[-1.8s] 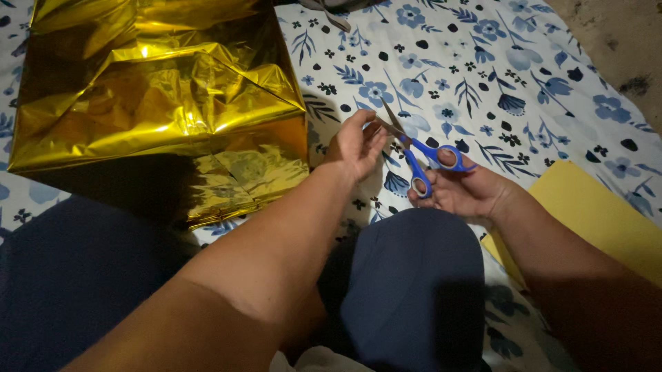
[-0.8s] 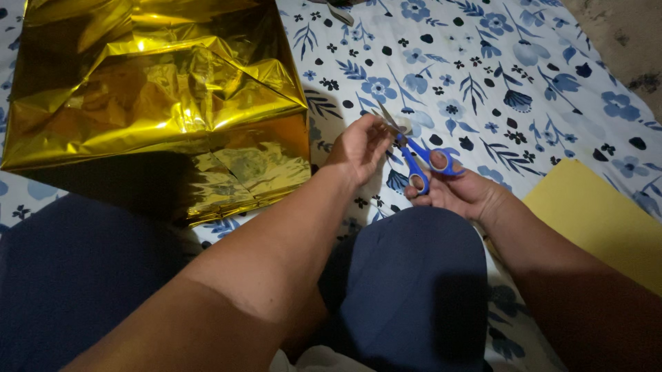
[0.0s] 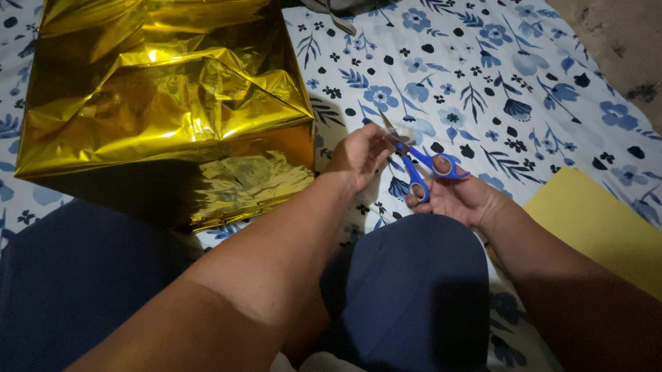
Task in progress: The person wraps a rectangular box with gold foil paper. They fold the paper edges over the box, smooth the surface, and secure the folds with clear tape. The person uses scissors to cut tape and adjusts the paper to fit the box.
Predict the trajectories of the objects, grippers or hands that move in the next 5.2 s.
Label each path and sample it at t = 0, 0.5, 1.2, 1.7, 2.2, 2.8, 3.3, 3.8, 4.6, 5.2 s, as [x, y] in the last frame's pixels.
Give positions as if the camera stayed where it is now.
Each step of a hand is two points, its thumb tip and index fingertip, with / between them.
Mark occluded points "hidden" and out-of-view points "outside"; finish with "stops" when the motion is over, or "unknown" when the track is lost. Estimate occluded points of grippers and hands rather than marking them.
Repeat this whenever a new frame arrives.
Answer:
box wrapped in gold foil: [173, 112] [173, 112] [173, 112] [173, 112] [173, 112] [173, 112] [173, 112] [173, 112] [173, 112] [178, 91]
blue-handled scissors: [407, 152] [406, 154] [405, 156] [406, 153] [398, 160] [392, 165] stops
piece of clear tape: hidden hidden hidden hidden hidden [423, 133] [397, 78] [340, 76] [298, 46] [272, 36]
left hand: [381, 129]/[389, 131] [379, 128]/[385, 134] [374, 130]/[379, 138] [373, 142]/[373, 149] [378, 138]/[382, 145] [396, 123]/[406, 127] [370, 71]/[396, 76] [320, 84]/[321, 75] [274, 87]/[249, 59] [179, 98]/[159, 80]
right hand: [439, 156]/[420, 191] [437, 158]/[426, 188] [428, 161]/[419, 187] [421, 159]/[420, 182] [421, 170]/[414, 167] [450, 131]/[446, 127] [449, 62]/[429, 70] [371, 19]/[355, 78] [329, 30]/[331, 47] outside/[280, 1]

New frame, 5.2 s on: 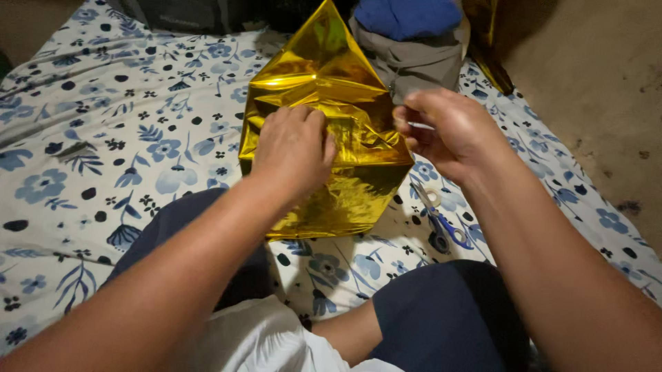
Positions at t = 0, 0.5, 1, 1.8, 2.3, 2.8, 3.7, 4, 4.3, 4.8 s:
piece of clear tape: [401, 117] [350, 104] [339, 103] [327, 105] [326, 104] [327, 103] [329, 98] [330, 101] [325, 98] [326, 106]
left hand: [331, 138]/[319, 126] [323, 135]/[316, 121] [329, 135]/[310, 112] [318, 91]/[311, 89] [314, 93]/[310, 102] [318, 83]/[316, 92] [317, 81]/[308, 86] [313, 82]/[307, 91] [315, 80]/[303, 83] [309, 94]/[295, 97]
right hand: [413, 98]/[412, 101] [352, 96]/[350, 92] [338, 94]/[334, 96] [331, 102]/[328, 106] [330, 100]/[325, 104] [329, 96]/[331, 102] [337, 95]/[332, 92] [334, 100]/[333, 95] [326, 91]/[327, 95] [332, 106]/[337, 106]

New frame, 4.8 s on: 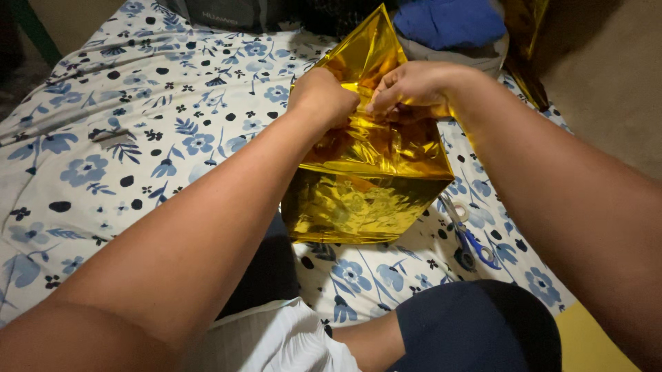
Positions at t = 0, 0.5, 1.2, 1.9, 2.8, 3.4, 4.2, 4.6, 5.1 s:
left hand: [350, 99]/[335, 100] [352, 103]/[335, 100] [346, 104]/[336, 107] [358, 106]/[333, 92] [352, 110]/[334, 95] [331, 80]/[324, 73] [355, 115]/[352, 108] [355, 117]/[350, 104] [324, 92]/[327, 87]
right hand: [371, 113]/[375, 112] [366, 113]/[375, 109] [366, 114]/[375, 110] [363, 114]/[373, 114] [363, 120]/[382, 116] [421, 94]/[425, 96] [421, 127]/[390, 115] [445, 123]/[438, 110] [430, 122]/[430, 114]

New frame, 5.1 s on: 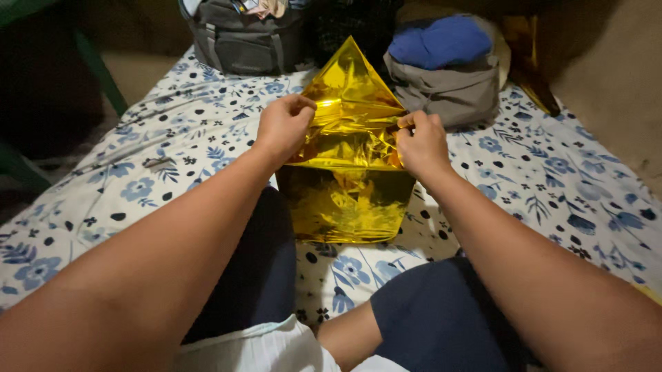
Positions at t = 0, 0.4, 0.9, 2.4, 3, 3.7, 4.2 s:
left hand: [308, 112]/[312, 108] [311, 116]/[311, 115] [309, 107]/[309, 107] [339, 89]/[332, 83] [341, 86]/[335, 85] [340, 86]/[337, 85] [340, 89]/[332, 64]
right hand: [404, 129]/[404, 122] [403, 131]/[406, 123] [379, 114]/[384, 107] [387, 86]/[389, 88] [375, 68]/[375, 69] [368, 64]/[371, 65] [421, 114]/[422, 105]

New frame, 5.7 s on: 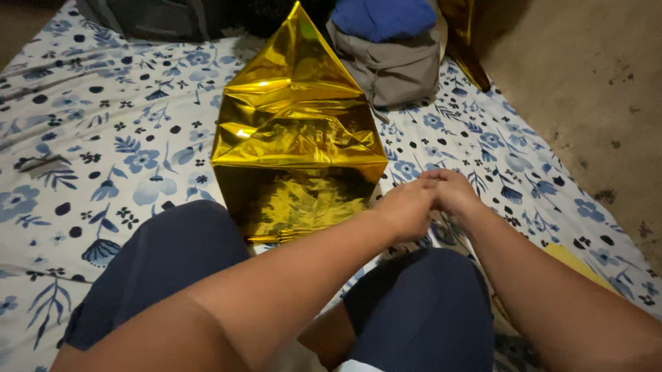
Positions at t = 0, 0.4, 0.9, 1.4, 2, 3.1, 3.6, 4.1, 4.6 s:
blue-handled scissors: [416, 216] [416, 216] [413, 214] [428, 204] [434, 203] [428, 217] stops
roll of clear tape: [412, 197] [412, 197] [412, 197] [412, 197] [412, 197] [414, 212] [422, 208] [436, 210] [436, 212]
left hand: [423, 214]/[435, 197] [396, 227]/[391, 212] [399, 223]/[392, 212] [398, 214]/[393, 207] [402, 210]/[397, 203] [410, 207]/[390, 206] [415, 203]/[405, 214] [407, 203]/[409, 210] [402, 207]/[403, 213]
right hand: [424, 185]/[422, 180] [436, 214]/[435, 207] [416, 214]/[425, 211] [422, 215]/[432, 213] [425, 217]/[434, 216] [417, 218]/[417, 207] [428, 220]/[424, 207] [436, 210]/[435, 206] [438, 211]/[439, 200]

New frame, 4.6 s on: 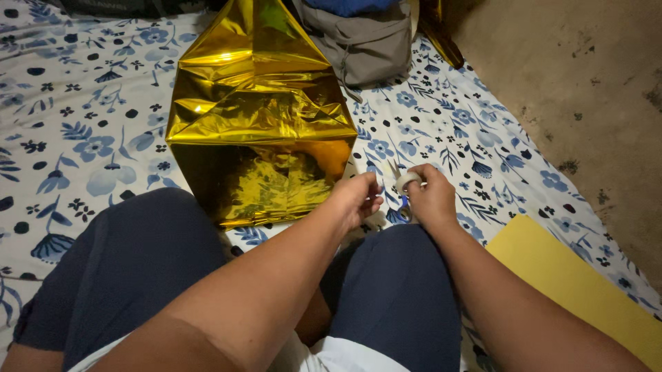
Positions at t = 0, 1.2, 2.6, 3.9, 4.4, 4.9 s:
blue-handled scissors: [401, 192] [401, 192] [406, 193] [478, 148] [493, 129] [487, 124]
roll of clear tape: [410, 182] [404, 183] [386, 187] [398, 162] [399, 160] [407, 159]
left hand: [376, 179]/[378, 186] [381, 177]/[388, 180] [381, 180]/[380, 182] [391, 155]/[386, 155] [393, 154]/[388, 153] [403, 141]/[399, 142]
right hand: [411, 181]/[412, 170] [406, 184]/[407, 178] [405, 221]/[425, 223] [495, 168]/[457, 187] [527, 159]/[478, 181] [515, 150]/[464, 176]

